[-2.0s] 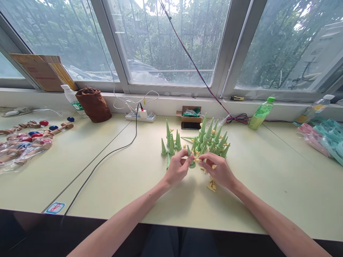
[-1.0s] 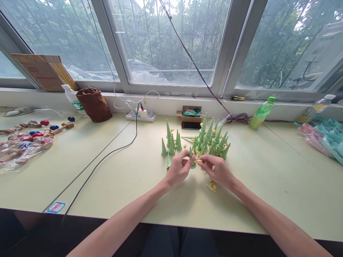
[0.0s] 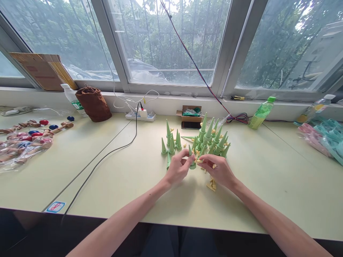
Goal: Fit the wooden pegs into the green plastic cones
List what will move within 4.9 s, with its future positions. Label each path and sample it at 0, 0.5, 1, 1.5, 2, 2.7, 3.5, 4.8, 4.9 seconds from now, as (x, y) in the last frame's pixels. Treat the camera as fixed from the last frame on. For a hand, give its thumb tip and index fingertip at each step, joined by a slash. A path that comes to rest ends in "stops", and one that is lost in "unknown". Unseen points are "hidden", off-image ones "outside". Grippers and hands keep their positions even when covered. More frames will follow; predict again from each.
right hand: (199, 163)/(199, 163) (199, 164)/(199, 165) (199, 164)/(201, 168) (199, 165)/(199, 165) (199, 164)/(202, 170) (199, 165)/(203, 172) (200, 164)/(204, 172) (199, 165)/(200, 168) (200, 164)/(202, 171)

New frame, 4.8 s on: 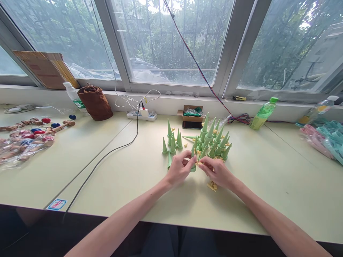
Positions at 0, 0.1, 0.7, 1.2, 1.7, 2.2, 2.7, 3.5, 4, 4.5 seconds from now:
right hand: (200, 165)/(200, 168) (200, 164)/(203, 171) (200, 165)/(200, 166) (201, 163)/(203, 171) (201, 165)/(205, 171) (200, 165)/(199, 166) (200, 166)/(202, 170) (201, 165)/(208, 173) (201, 165)/(206, 173) (200, 162)/(201, 167)

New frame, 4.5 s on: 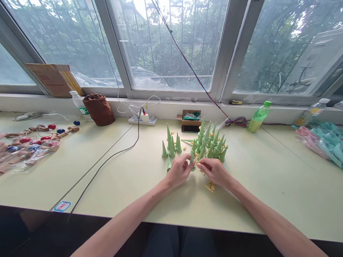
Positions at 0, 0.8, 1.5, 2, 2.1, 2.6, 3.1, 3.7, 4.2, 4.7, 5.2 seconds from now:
green plastic cone: (192, 161) (185, 146) (188, 148) stops
green plastic cone: (178, 144) (178, 144) (178, 144) (178, 144) (178, 144) (180, 142) (180, 143) (192, 158) (194, 162) (192, 158) (193, 157)
small yellow wooden peg: hidden hidden hidden hidden hidden hidden hidden (203, 170) (201, 172) (198, 164) (198, 163)
left hand: (194, 162)/(194, 163) (186, 148)/(186, 151) (189, 151)/(189, 144) (186, 155)/(185, 148) (185, 156)/(185, 149) (182, 144)/(184, 139) (181, 145)/(184, 145) (193, 163)/(198, 155) (197, 166)/(196, 168) (193, 155)/(191, 161) (195, 155)/(195, 155)
right hand: (198, 164)/(200, 169) (199, 163)/(203, 171) (198, 164)/(206, 172) (199, 164)/(206, 172) (199, 164)/(206, 172) (199, 164)/(205, 173) (200, 162)/(206, 172) (206, 169)/(207, 172) (207, 172)/(203, 173) (202, 166)/(202, 169) (201, 164)/(200, 166)

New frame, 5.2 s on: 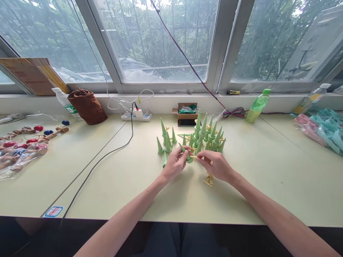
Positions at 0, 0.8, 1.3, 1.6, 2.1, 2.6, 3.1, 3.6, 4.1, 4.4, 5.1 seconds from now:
green plastic cone: (187, 154) (188, 156) (189, 158) (189, 158) (188, 159) (190, 158) (190, 157) (192, 159) (197, 156) (197, 160) (196, 165)
small yellow wooden peg: (195, 158) (194, 158) (194, 160) (195, 160) (194, 160) (195, 160) (195, 158) (197, 158) (202, 155) (200, 157) (200, 159)
left hand: (191, 150)/(192, 150) (192, 154)/(194, 151) (192, 157)/(195, 155) (192, 157)/(194, 155) (192, 155)/(193, 154) (194, 162)/(197, 162) (194, 159)/(195, 161) (195, 163)/(199, 161) (191, 153)/(191, 152) (194, 154)/(195, 155) (196, 163)/(198, 155)
right hand: (199, 159)/(198, 161) (198, 160)/(195, 161) (198, 160)/(197, 164) (197, 160)/(196, 164) (195, 163)/(193, 160) (197, 160)/(203, 170) (197, 158)/(202, 167) (197, 159)/(203, 168) (202, 153)/(204, 161) (201, 154)/(203, 162) (201, 156)/(206, 165)

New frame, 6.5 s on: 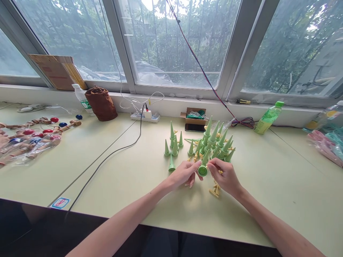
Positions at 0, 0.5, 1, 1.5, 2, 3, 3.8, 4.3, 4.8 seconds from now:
green plastic cone: (203, 168) (201, 167) (203, 162) (203, 167) (203, 170) (206, 161) (202, 167) (202, 166) (204, 161)
left hand: (202, 161)/(202, 180) (207, 174)/(197, 174) (206, 170)/(202, 162) (202, 160)/(201, 179) (206, 169)/(199, 170) (203, 160)/(202, 172) (204, 164)/(199, 171) (206, 169)/(201, 170) (205, 168)/(202, 164)
right hand: (208, 164)/(210, 171) (207, 164)/(214, 175) (209, 161)/(211, 170) (209, 162)/(210, 169) (209, 163)/(211, 170) (214, 159)/(212, 166) (208, 164)/(210, 171) stops

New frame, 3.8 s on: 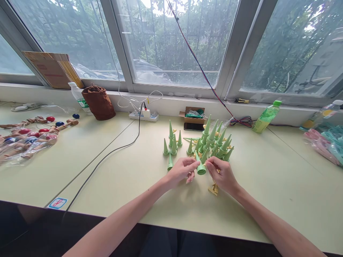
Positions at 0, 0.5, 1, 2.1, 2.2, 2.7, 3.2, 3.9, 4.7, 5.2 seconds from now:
green plastic cone: (200, 166) (200, 165) (202, 160) (202, 173) (202, 172) (202, 170) (203, 168) (205, 164) (202, 166) (202, 167)
left hand: (202, 163)/(198, 170) (205, 168)/(199, 169) (203, 167)/(201, 163) (204, 166)/(198, 170) (204, 167)/(199, 167) (205, 173)/(203, 166) (204, 172)/(206, 167) (204, 168)/(200, 169) (203, 164)/(200, 174) (205, 172)/(203, 171)
right hand: (207, 163)/(208, 170) (206, 162)/(212, 172) (207, 160)/(212, 170) (207, 163)/(209, 172) (207, 163)/(210, 172) (207, 163)/(215, 174) (208, 163)/(213, 174) (211, 161)/(212, 171) (208, 163)/(210, 171) (207, 163)/(212, 172)

